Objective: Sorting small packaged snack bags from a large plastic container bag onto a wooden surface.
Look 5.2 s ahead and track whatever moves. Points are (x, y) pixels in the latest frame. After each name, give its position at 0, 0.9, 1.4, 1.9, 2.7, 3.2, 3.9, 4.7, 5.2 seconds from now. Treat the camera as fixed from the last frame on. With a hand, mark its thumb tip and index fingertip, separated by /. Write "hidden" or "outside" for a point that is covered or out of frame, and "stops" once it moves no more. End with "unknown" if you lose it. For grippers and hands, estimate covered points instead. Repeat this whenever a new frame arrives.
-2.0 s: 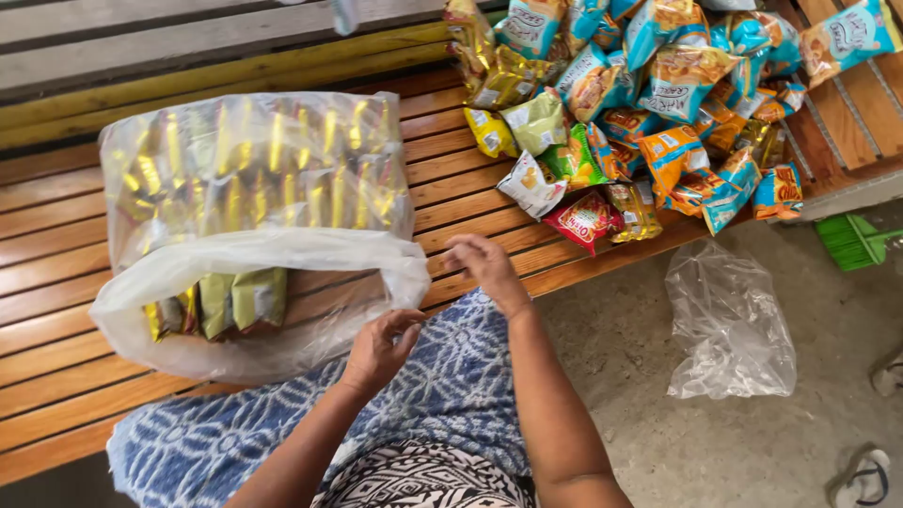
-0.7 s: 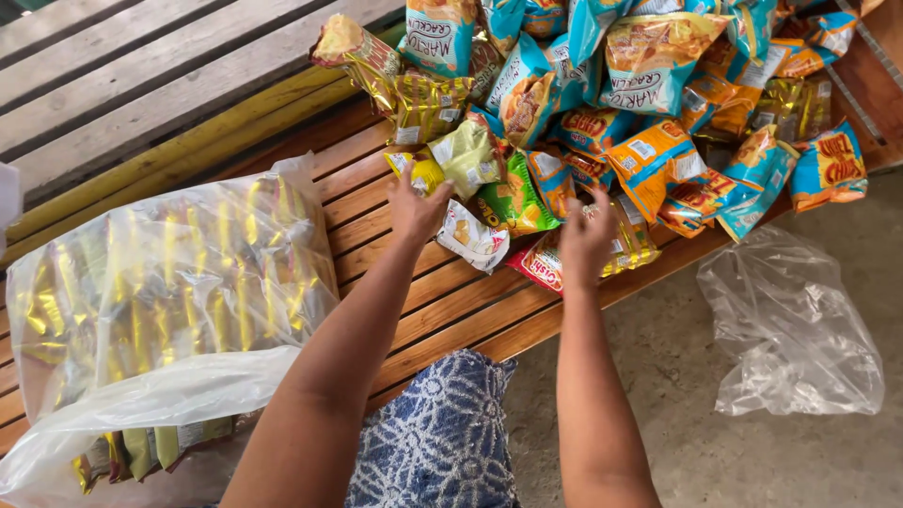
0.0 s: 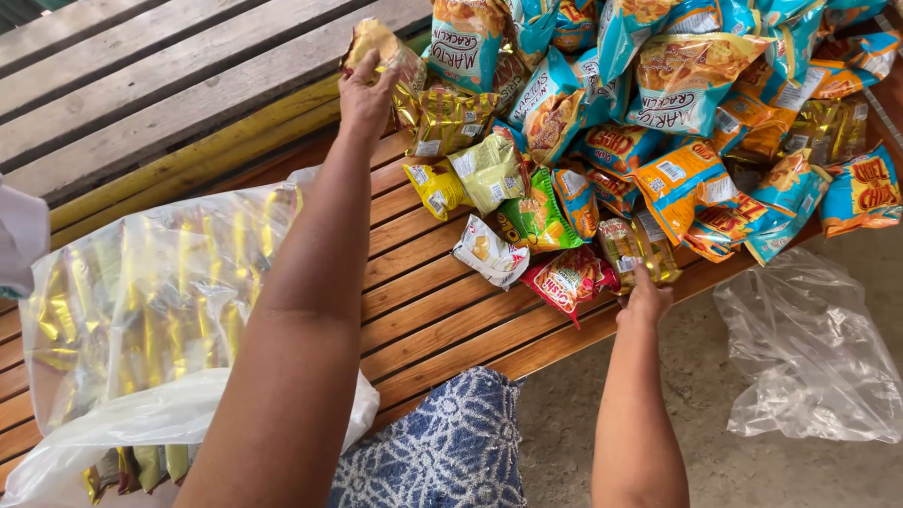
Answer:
gold Crispy Patata snack packet: (379, 118) (379, 118) (379, 118) (379, 118) (379, 118) (379, 118) (379, 118) (379, 118) (386, 135)
gold Crispy Patata snack packet: (381, 54) (431, 297) (410, 312) (403, 308) stops
gold foil snack packet: (449, 121) (449, 121) (449, 121) (449, 121) (436, 131) (350, 318) (413, 306) (402, 323) (402, 323)
gold foil snack packet: (638, 251) (521, 311) (505, 322) (529, 315) stops
pale green cracklings packet: (490, 169) (490, 169) (490, 169) (490, 169) (442, 220) (444, 356) (470, 323) (473, 339) (473, 339)
red Oishi snack packet: (569, 279) (463, 343) (432, 364) (400, 385) stops
left hand: (401, 69)/(374, 49) (464, 368)/(450, 333) (440, 383)/(419, 389) (416, 157)/(373, 119) (431, 129)/(417, 118) (298, 333)/(286, 318) (369, 293)/(359, 264) (385, 133)/(377, 137) (368, 146)/(372, 143)
right hand: (639, 260)/(661, 277) (530, 324)/(546, 321) (523, 323)/(541, 351) (490, 203)/(519, 168) (449, 239)/(467, 215) (454, 388)/(478, 375) (480, 360)/(496, 321) (454, 149)/(470, 140) (437, 164)/(436, 168)

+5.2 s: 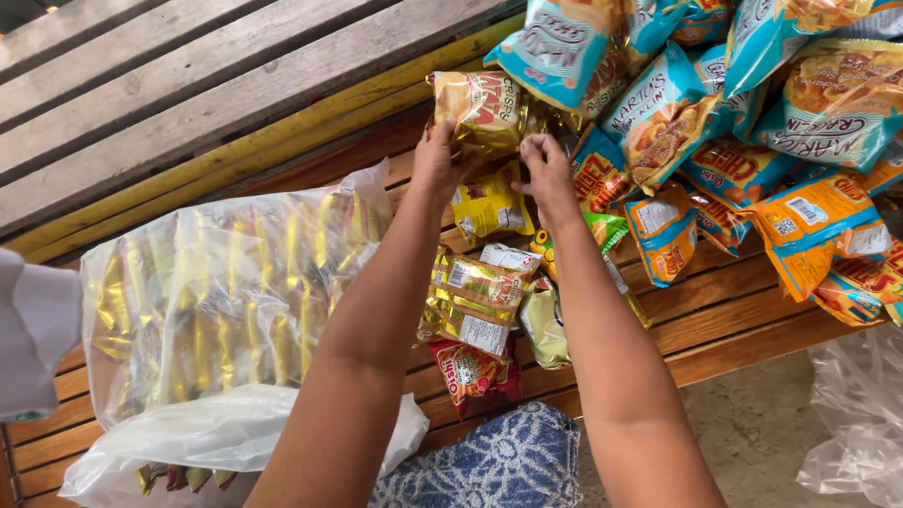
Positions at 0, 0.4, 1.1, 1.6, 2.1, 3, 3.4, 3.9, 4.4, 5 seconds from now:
gold Crispy Patata snack packet: (483, 110) (426, 205) (386, 330) outside outside outside outside outside outside outside
gold foil snack packet: (473, 301) (473, 301) (473, 301) (473, 301) (487, 320) (457, 353) stops
gold Crispy Patata snack packet: (497, 144) (458, 226) (464, 212) (468, 203) stops
left hand: (450, 120)/(452, 116) (399, 200)/(397, 197) (414, 240)/(414, 209) outside outside outside outside/(310, 507) outside/(312, 506) outside outside
right hand: (526, 142)/(523, 146) (495, 179)/(483, 172) (605, 361)/(595, 340) outside/(429, 462) (487, 378)/(518, 360) (396, 472)/(401, 445) outside (353, 468)/(375, 469) outside/(325, 506) outside/(344, 507)

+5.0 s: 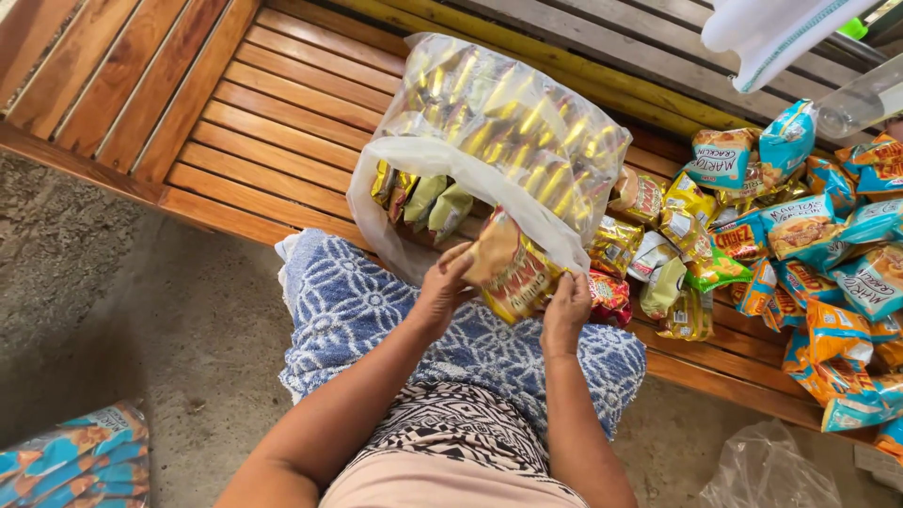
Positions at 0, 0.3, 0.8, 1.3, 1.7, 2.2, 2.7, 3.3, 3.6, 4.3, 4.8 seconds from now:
gold Crispy Patata snack packet: (514, 268) (521, 283) (525, 294) (531, 298) (528, 302) (531, 298) (531, 300) (523, 284) (509, 271) (509, 274) (511, 284)
left hand: (473, 260)/(474, 257) (488, 251)/(495, 249) (490, 238)/(495, 246) (492, 252)/(498, 257) (499, 260)/(494, 262) (494, 246)/(484, 247) (497, 261)/(491, 267) (510, 293)/(505, 284) (499, 278)/(490, 264) (496, 284)/(487, 254) (491, 281)/(491, 267)
right hand: (569, 272)/(557, 269) (580, 272)/(572, 281) (588, 279)/(579, 288) (589, 284)/(582, 292) (586, 293)/(581, 299) (586, 288)/(584, 290) (587, 285)/(573, 282) (580, 281)/(565, 277) (548, 295)/(540, 304) (543, 298)/(543, 297) (514, 295)/(519, 283)

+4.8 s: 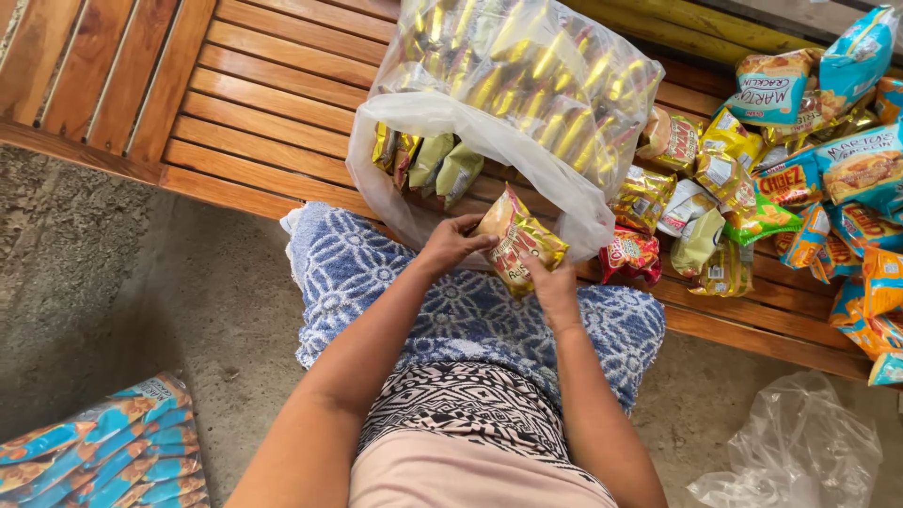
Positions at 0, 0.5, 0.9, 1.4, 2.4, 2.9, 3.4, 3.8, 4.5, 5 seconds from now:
gold Crispy Patata snack packet: (519, 243) (499, 203) (491, 196) (485, 186) (479, 181) (469, 181) stops
gold Crispy Patata snack packet: (642, 198) (642, 198) (642, 198) (642, 198) (642, 198) (642, 198) (642, 198) (642, 198) (643, 178) (655, 182)
left hand: (497, 241)/(497, 224) (484, 209)/(484, 196) (470, 202)/(478, 194) (470, 195)/(472, 193) (448, 182)/(475, 186) (434, 185)/(462, 190) (425, 200)/(431, 210) (589, 252)/(596, 265) (626, 196)/(622, 181) (621, 211)/(624, 182)
right hand: (523, 255)/(528, 240) (483, 230)/(514, 203) (462, 220)/(501, 198) (464, 209)/(501, 187) (497, 150)/(501, 152) (512, 231)/(505, 223) (673, 262)/(664, 259) (710, 285)/(710, 288) (726, 247)/(721, 246) (650, 216)/(647, 211)

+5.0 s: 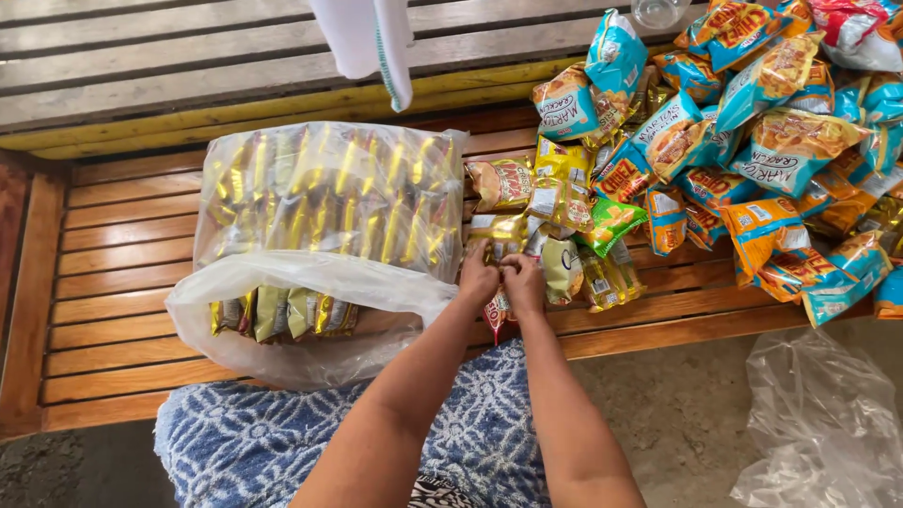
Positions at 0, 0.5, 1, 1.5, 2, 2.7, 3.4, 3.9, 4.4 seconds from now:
gold Crispy Patata snack packet: (498, 236) (455, 327) (323, 390) (328, 388) (325, 402) (305, 353) (314, 382) (315, 386) (327, 394)
left hand: (490, 267)/(484, 239) (463, 361)/(444, 301) (341, 405)/(350, 375) (337, 408)/(352, 375) (306, 365)/(332, 348) (250, 332)/(264, 330) (271, 344)/(290, 331) (265, 347)/(280, 344) (283, 359)/(283, 363)
right hand: (509, 267)/(507, 262) (464, 334)/(455, 331) (355, 343)/(353, 327) (372, 334)/(372, 331) (361, 334)/(359, 341) (338, 341)/(334, 338) (362, 335)/(362, 330) (350, 338)/(360, 341) (386, 331)/(389, 325)

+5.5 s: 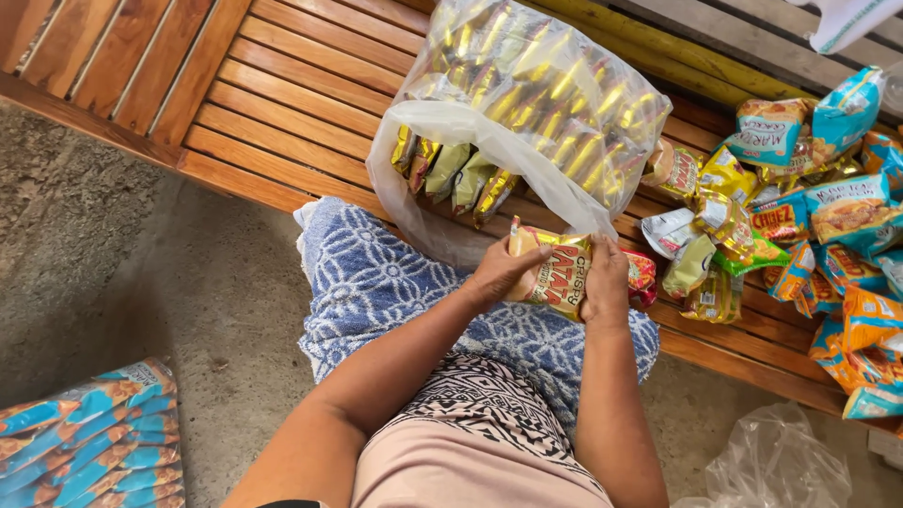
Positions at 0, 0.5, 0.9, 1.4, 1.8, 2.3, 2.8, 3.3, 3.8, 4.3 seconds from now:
gold Crispy Patata snack packet: (550, 270) (537, 247) (531, 248) (542, 260) (535, 263) (550, 267) (542, 258) (509, 237) (512, 213) (509, 210)
left hand: (546, 248)/(543, 245) (525, 230)/(515, 225) (524, 231)/(515, 225) (511, 209)/(519, 216) (500, 212)/(497, 212) (505, 263)/(503, 265) (501, 246)/(482, 246) (525, 251)/(505, 230) (521, 225)/(497, 212) (517, 220)/(504, 216)
right hand: (598, 232)/(584, 232) (579, 241)/(574, 255) (579, 241)/(566, 246) (562, 254)/(564, 241) (552, 260)/(551, 251) (566, 265)/(573, 255) (544, 266)/(564, 256) (491, 281)/(517, 254) (523, 234)/(526, 226) (523, 227)/(519, 224)

